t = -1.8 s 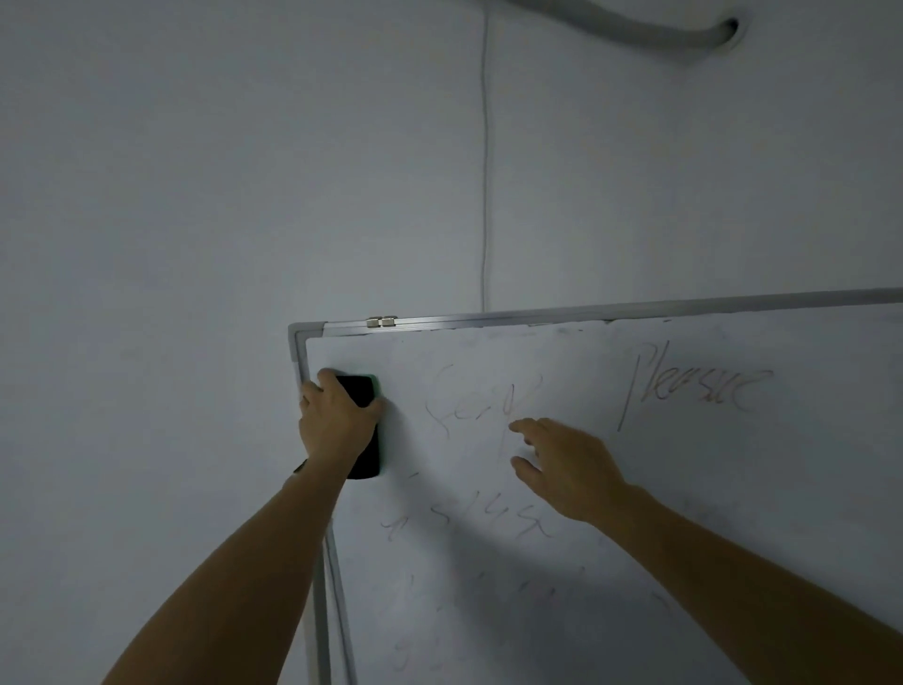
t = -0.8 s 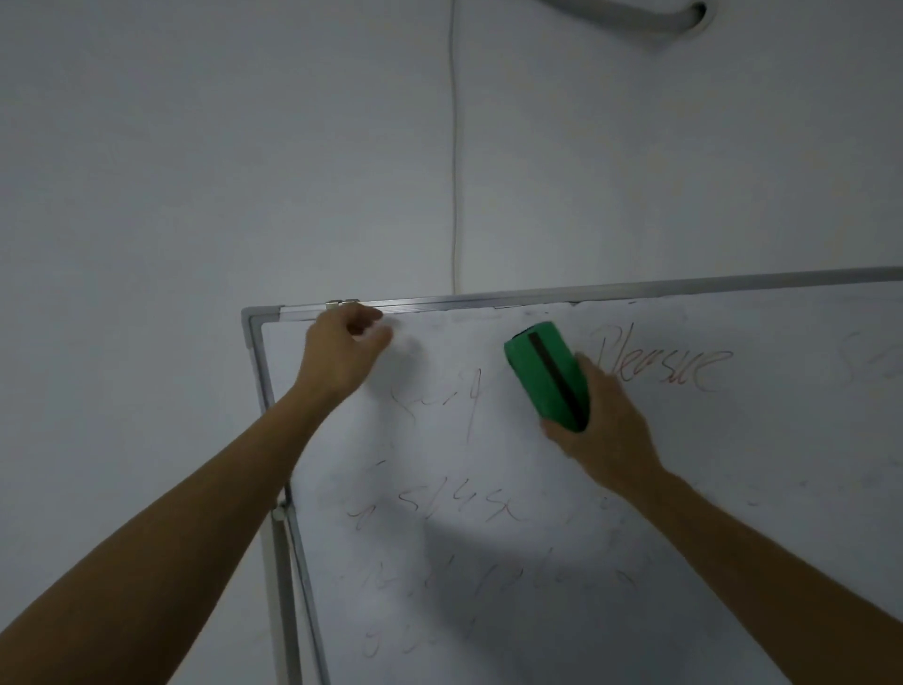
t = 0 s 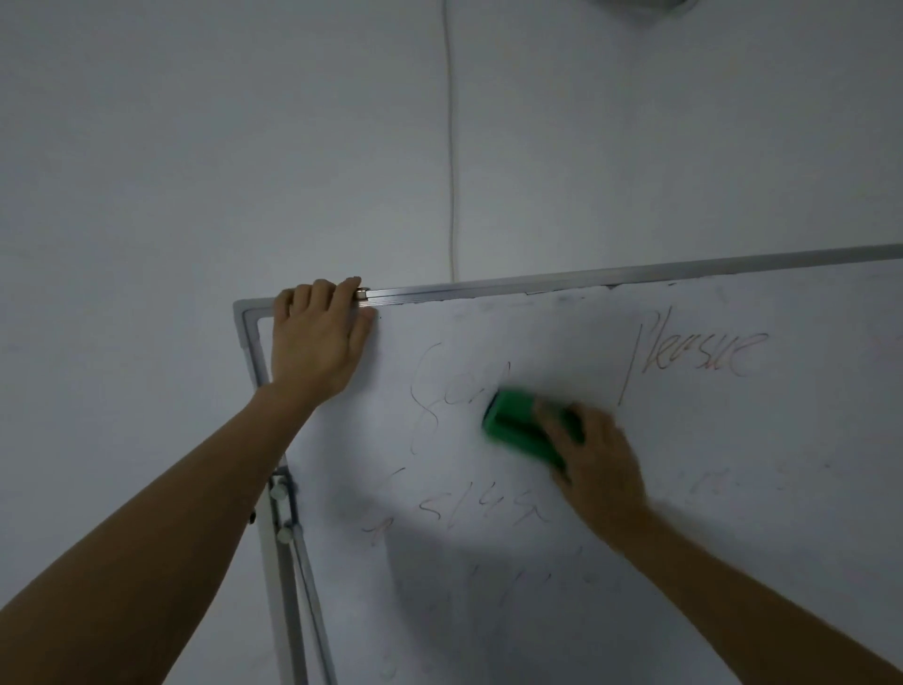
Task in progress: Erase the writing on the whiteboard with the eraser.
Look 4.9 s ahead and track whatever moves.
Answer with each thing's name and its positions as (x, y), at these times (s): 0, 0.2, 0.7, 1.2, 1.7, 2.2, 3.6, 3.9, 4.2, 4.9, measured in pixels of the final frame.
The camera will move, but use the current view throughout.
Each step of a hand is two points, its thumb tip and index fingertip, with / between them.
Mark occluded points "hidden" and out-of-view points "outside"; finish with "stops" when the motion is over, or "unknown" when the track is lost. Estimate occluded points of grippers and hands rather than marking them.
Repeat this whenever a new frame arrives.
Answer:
green and black whiteboard eraser: (535, 428) (531, 449) (513, 468) (493, 450) (454, 479) (451, 483) (471, 473) (675, 412) (644, 434) (643, 402)
left hand: (362, 307)/(348, 286) (357, 310)/(344, 282) (346, 309)/(339, 281) (335, 309)/(327, 283) (294, 311)/(285, 291) (296, 313)/(285, 292) (299, 311)/(288, 294) (429, 285)/(418, 264) (522, 259)/(503, 261) (518, 259)/(494, 298)
right hand: (547, 468)/(546, 404) (552, 482)/(534, 424) (537, 496)/(513, 442) (513, 482)/(498, 422) (482, 507)/(452, 453) (477, 516)/(450, 456) (489, 511)/(473, 445) (637, 436)/(719, 400) (633, 468)/(680, 409) (634, 444)/(669, 382)

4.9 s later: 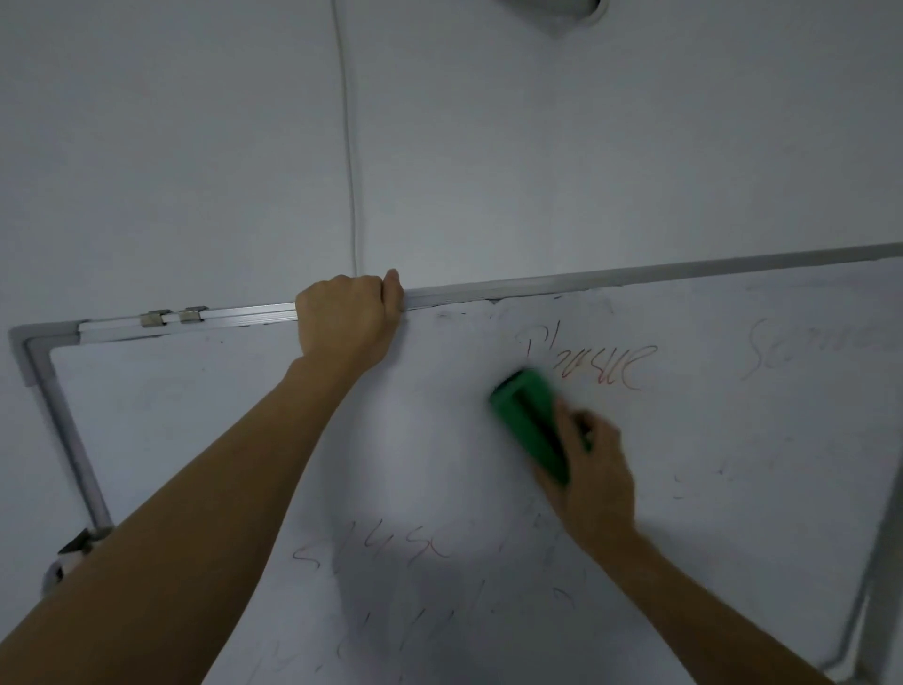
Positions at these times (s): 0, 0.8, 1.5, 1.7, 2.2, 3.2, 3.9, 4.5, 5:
green and black whiteboard eraser: (538, 424) (598, 330) (534, 457) (634, 346) (676, 360) (710, 357) (618, 473) (638, 423) (617, 433)
left hand: (389, 272)/(364, 316) (387, 274)/(366, 322) (376, 274)/(358, 322) (385, 274)/(365, 321) (382, 275)/(364, 322) (512, 255)/(487, 288) (508, 263)/(490, 309) stops
right hand: (531, 469)/(562, 401) (568, 371)/(639, 308) (540, 503)/(545, 425) (608, 382)/(675, 326) (640, 382)/(718, 336) (673, 378)/(752, 337) (628, 509)/(628, 442) (643, 456)/(653, 398) (626, 467)/(634, 402)

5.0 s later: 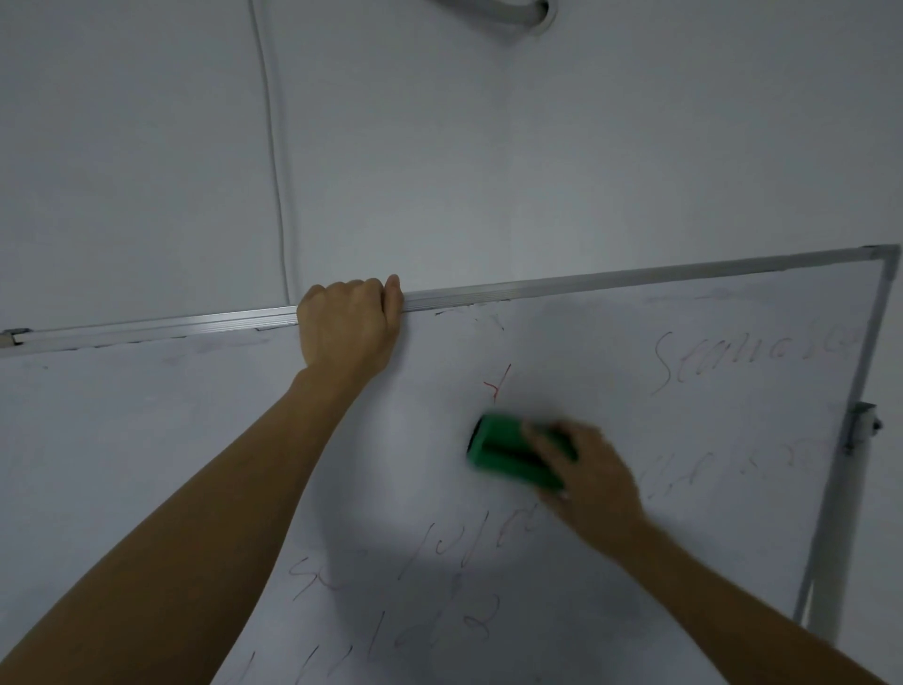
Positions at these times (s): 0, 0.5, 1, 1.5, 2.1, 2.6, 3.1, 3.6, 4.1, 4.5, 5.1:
green and black whiteboard eraser: (522, 452) (505, 459) (515, 476) (572, 496) (674, 462) (684, 455) (666, 448) (660, 453) (713, 422) (801, 381) (730, 385)
left hand: (384, 277)/(365, 324) (385, 278)/(366, 324) (385, 281)/(366, 325) (508, 270)/(482, 280) (594, 254)/(564, 291) (586, 257)/(566, 295) (585, 262)/(564, 294) (590, 259)/(571, 300) (588, 260)/(576, 303) (591, 260)/(576, 301) (629, 258)/(607, 294)
right hand: (534, 486)/(534, 420) (519, 496)/(514, 430) (528, 513)/(520, 444) (582, 539)/(580, 457) (689, 499)/(684, 438) (697, 488)/(695, 428) (678, 481)/(680, 419) (678, 483)/(668, 426) (701, 452)/(739, 398) (769, 392)/(832, 368) (717, 418)/(761, 368)

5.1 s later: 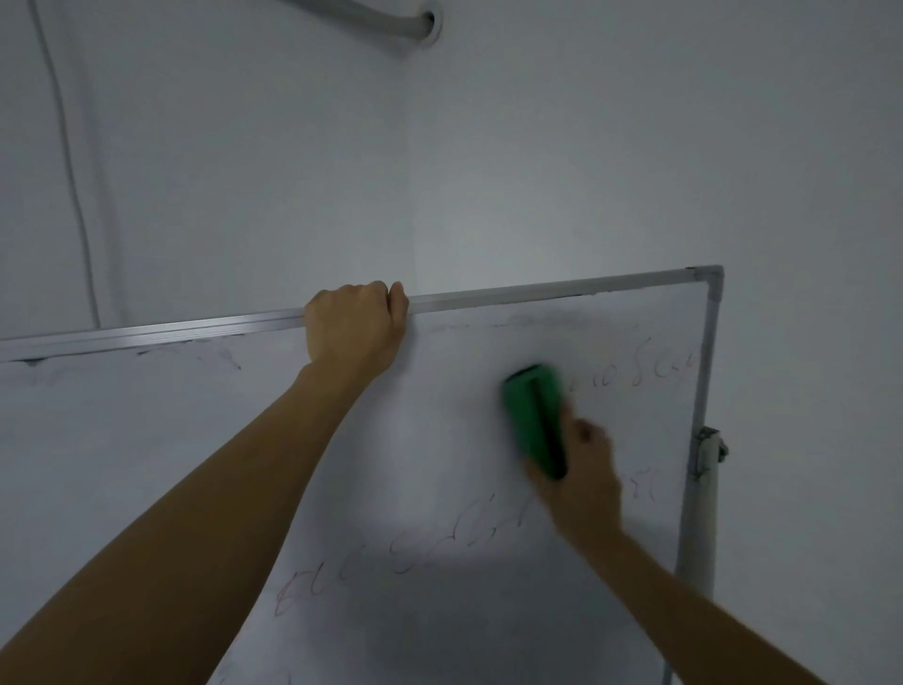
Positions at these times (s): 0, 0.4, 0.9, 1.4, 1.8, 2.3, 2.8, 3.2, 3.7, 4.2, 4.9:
green and black whiteboard eraser: (538, 421) (620, 401) (648, 431) (662, 435) (632, 416) (660, 357) (634, 378) (615, 424) (640, 449) (671, 449) (694, 347)
left hand: (391, 284)/(371, 325) (394, 284)/(375, 325) (392, 285)/(371, 327) (398, 280)/(375, 323) (511, 267)/(482, 303) (539, 263)/(512, 302) (540, 262)/(514, 302) (531, 264)/(508, 306) (534, 268)/(515, 309) stops
right hand: (523, 458)/(569, 402) (589, 410)/(658, 389) (614, 424)/(678, 425) (627, 437)/(686, 426) (621, 443)/(664, 399) (645, 387)/(689, 338) (625, 410)/(661, 358) (615, 451)/(637, 396) (624, 471)/(668, 431) (648, 455)/(687, 434) (671, 356)/(717, 336)

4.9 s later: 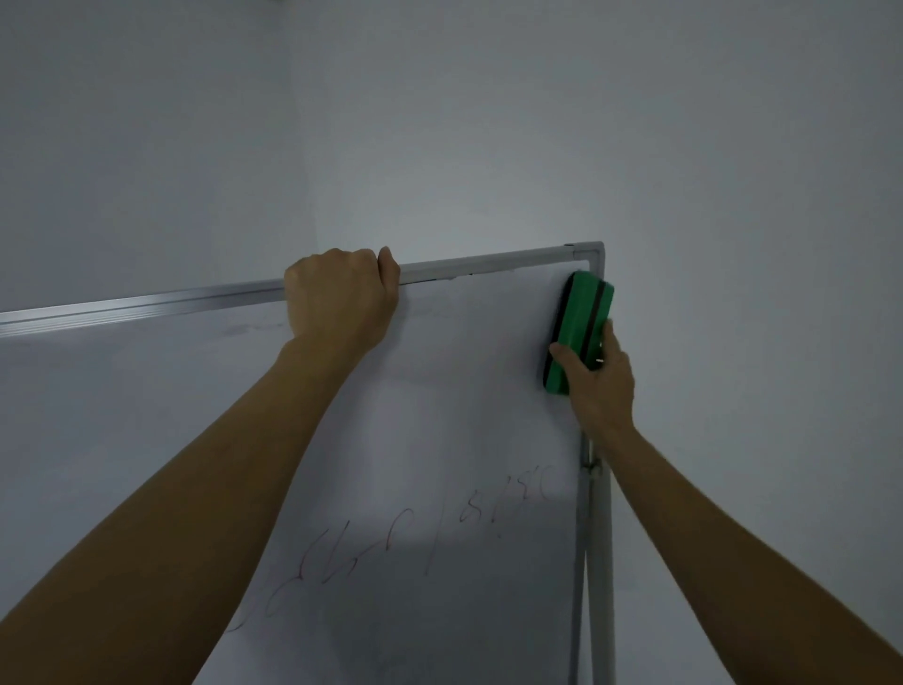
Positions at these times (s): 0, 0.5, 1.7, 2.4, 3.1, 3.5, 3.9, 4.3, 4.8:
green and black whiteboard eraser: (578, 332) (555, 366) (553, 573) (541, 491) (530, 550) (538, 480) (571, 485) (553, 518) (551, 512)
left hand: (379, 247)/(357, 299) (377, 247)/(357, 299) (382, 433)/(376, 386) (383, 431)/(376, 385) (382, 432)/(375, 386) (385, 434)/(379, 387) (353, 481)/(339, 426) (325, 510)/(293, 452) (315, 521)/(289, 458)
right hand: (553, 343)/(603, 319) (532, 382)/(586, 353) (531, 580)/(577, 546) (518, 489)/(549, 482) (504, 548)/(538, 540) (509, 491)/(553, 472) (547, 510)/(598, 467) (546, 555)/(576, 490) (550, 550)/(571, 482)

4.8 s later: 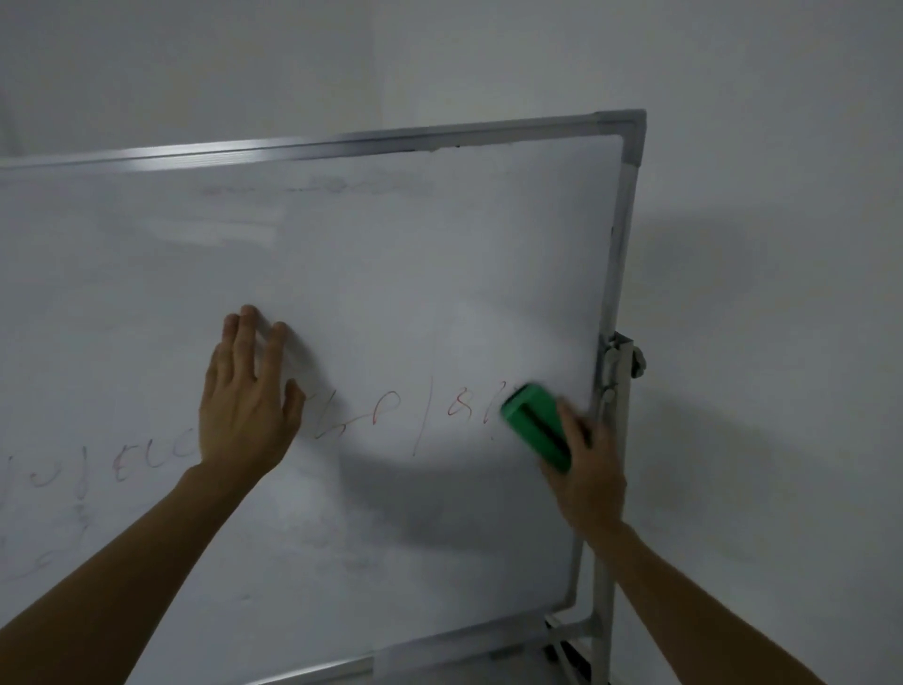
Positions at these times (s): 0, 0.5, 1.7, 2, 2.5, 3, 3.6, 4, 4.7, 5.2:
green and black whiteboard eraser: (543, 427) (532, 418) (485, 409) (484, 392) (455, 374) (454, 457) (448, 431) (373, 498) (441, 405) (408, 362)
left hand: (294, 383)/(270, 324) (289, 385)/(273, 327) (282, 383)/(267, 328) (282, 386)/(269, 330) (275, 385)/(265, 330) (224, 397)/(202, 337) (184, 375)/(162, 317) (153, 354)/(137, 296) (152, 355)/(150, 304) (150, 356)/(149, 306)
right hand: (537, 462)/(568, 400) (530, 445)/(554, 390) (485, 442)/(507, 377) (488, 426)/(497, 364) (462, 407)/(471, 340) (479, 482)/(455, 427) (448, 458)/(467, 401) (377, 531)/(382, 462) (411, 423)/(477, 394) (386, 392)/(436, 346)

